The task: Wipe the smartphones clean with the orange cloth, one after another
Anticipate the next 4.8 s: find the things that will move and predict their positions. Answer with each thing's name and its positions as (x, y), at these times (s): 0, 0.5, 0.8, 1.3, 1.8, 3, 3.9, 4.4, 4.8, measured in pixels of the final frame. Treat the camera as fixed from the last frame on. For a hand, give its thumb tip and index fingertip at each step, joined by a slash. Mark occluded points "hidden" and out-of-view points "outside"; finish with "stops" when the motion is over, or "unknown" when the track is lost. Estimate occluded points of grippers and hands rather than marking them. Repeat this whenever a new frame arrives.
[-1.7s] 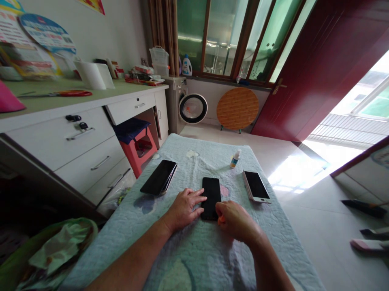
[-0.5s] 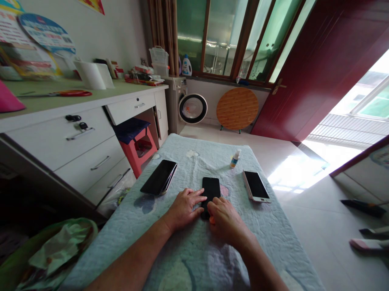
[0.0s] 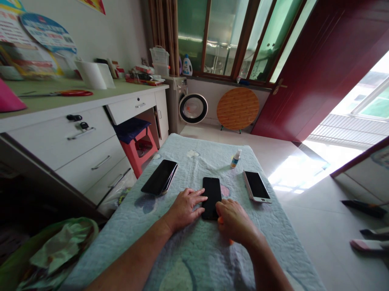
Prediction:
orange cloth: (221, 221) (213, 222) (223, 221) (220, 220) (210, 220) (227, 224) (225, 221) (220, 203) (210, 202)
right hand: (221, 219)/(219, 217) (213, 223)/(212, 224) (225, 220)/(221, 219) (221, 219)/(218, 218) (211, 219)/(209, 218) (228, 217)/(225, 217) (224, 215)/(223, 217) (219, 197)/(219, 197) (211, 201)/(209, 204)

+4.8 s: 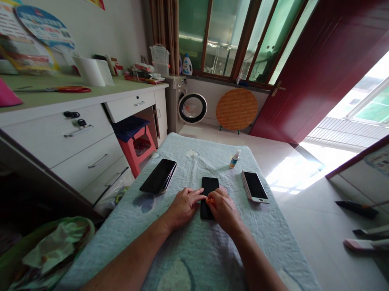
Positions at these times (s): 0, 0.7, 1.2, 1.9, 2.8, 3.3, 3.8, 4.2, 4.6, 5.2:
orange cloth: (209, 201) (210, 213) (221, 202) (206, 204) (220, 202) (226, 215) (223, 210) (218, 195) (219, 198) (218, 207)
left hand: (197, 205)/(208, 198) (201, 207)/(207, 197) (201, 209)/(208, 196) (199, 207)/(204, 190) (200, 208)/(208, 196) stops
right hand: (210, 201)/(208, 204) (209, 214)/(208, 215) (222, 192)/(220, 192) (205, 203)/(202, 206) (221, 193)/(217, 193) (225, 208)/(221, 209) (225, 197)/(222, 199) (222, 187)/(220, 187) (223, 190)/(221, 191) (224, 198)/(224, 201)

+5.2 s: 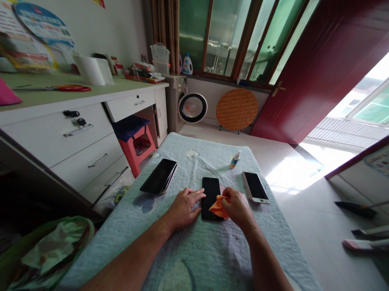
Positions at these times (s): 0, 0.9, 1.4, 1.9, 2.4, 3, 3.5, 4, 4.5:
orange cloth: (219, 208) (212, 214) (204, 211) hidden hidden hidden (203, 221) (205, 223) (202, 228)
left hand: (200, 210)/(207, 197) (200, 210)/(207, 197) (199, 209)/(206, 190) (200, 216)/(206, 189) (202, 218)/(207, 189) (202, 224)/(208, 197) (201, 230)/(209, 200) (204, 231)/(209, 200) (207, 223)/(209, 200)
right hand: (224, 198)/(224, 201) (218, 204)/(215, 204) (205, 202)/(203, 206) (201, 204)/(197, 204) (202, 210)/(199, 212) (202, 216)/(198, 219) (200, 219)/(198, 223) (197, 225)/(200, 225) (202, 224)/(202, 227)

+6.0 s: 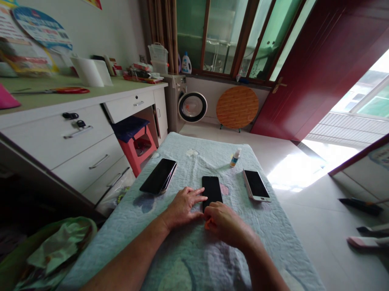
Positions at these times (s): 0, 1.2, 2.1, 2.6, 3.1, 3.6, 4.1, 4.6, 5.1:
orange cloth: (209, 223) (221, 217) (223, 211) (221, 207) (213, 208) (206, 214) (205, 213) (205, 209) (210, 206)
black smartphone with a white sticker on its back: (212, 196) (212, 196) (212, 196) (211, 194) (206, 189) (199, 189) (199, 189) (200, 189) (206, 191)
left hand: (205, 218)/(209, 198) (206, 219)/(209, 198) (209, 222)/(209, 197) (209, 220)/(209, 196) (204, 197)/(205, 186) (199, 192)/(197, 182) (196, 192)/(195, 181) (195, 192)/(196, 182) (203, 202)/(202, 186)
right hand: (211, 222)/(208, 224) (225, 206)/(221, 206) (226, 199)/(223, 200) (227, 196)/(224, 195) (219, 199)/(220, 198) (211, 207)/(208, 205) (210, 202)/(211, 202) (211, 200)/(212, 200) (217, 198)/(216, 196)

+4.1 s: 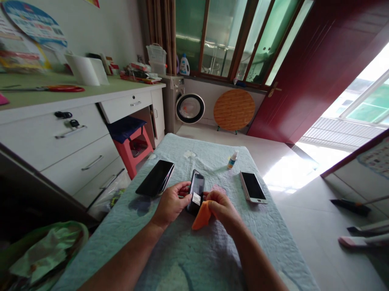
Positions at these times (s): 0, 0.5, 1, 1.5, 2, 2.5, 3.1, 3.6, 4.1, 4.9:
orange cloth: (202, 215) (202, 212) (208, 208) (211, 206) (211, 194) (204, 196) (206, 200) (208, 193) (206, 204) (213, 188)
black smartphone with a white sticker on its back: (196, 192) (197, 191) (203, 193) stops
left hand: (193, 194)/(192, 183) (192, 194)/(193, 184) (201, 204)/(199, 188) (206, 215)/(201, 189) (205, 214)/(202, 189) (200, 212)/(201, 190) (201, 212)/(201, 190) (201, 212)/(203, 190) (202, 213)/(203, 193) (201, 214)/(204, 198)
right hand: (208, 205)/(208, 204) (208, 202)/(209, 202) (214, 200)/(213, 199) (217, 198)/(216, 197) (212, 192)/(208, 192) (204, 201)/(201, 198) (206, 200)/(203, 200) (207, 192)/(204, 193) (208, 206)/(200, 208) (214, 187)/(212, 188)

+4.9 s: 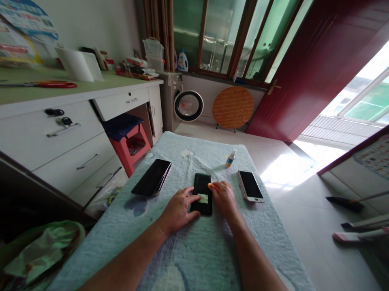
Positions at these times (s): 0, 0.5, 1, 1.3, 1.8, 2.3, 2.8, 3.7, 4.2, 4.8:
orange cloth: (211, 187) (214, 206) (212, 185) (213, 192) (214, 211) (199, 207) (211, 209) (203, 214) stops
left hand: (198, 213)/(202, 198) (198, 213)/(202, 198) (199, 213)/(201, 197) (199, 214)/(201, 197) (199, 213)/(202, 197) (199, 214)/(203, 197) (194, 214)/(202, 197) (191, 207)/(201, 197) (193, 207)/(201, 198) (194, 206)/(200, 197)
right hand: (212, 186)/(210, 187) (213, 206)/(213, 210) (212, 184)/(212, 186) (212, 191)/(211, 195) (212, 210)/(214, 214) (198, 207)/(195, 209) (212, 209)/(209, 211) (204, 214)/(202, 217) stops

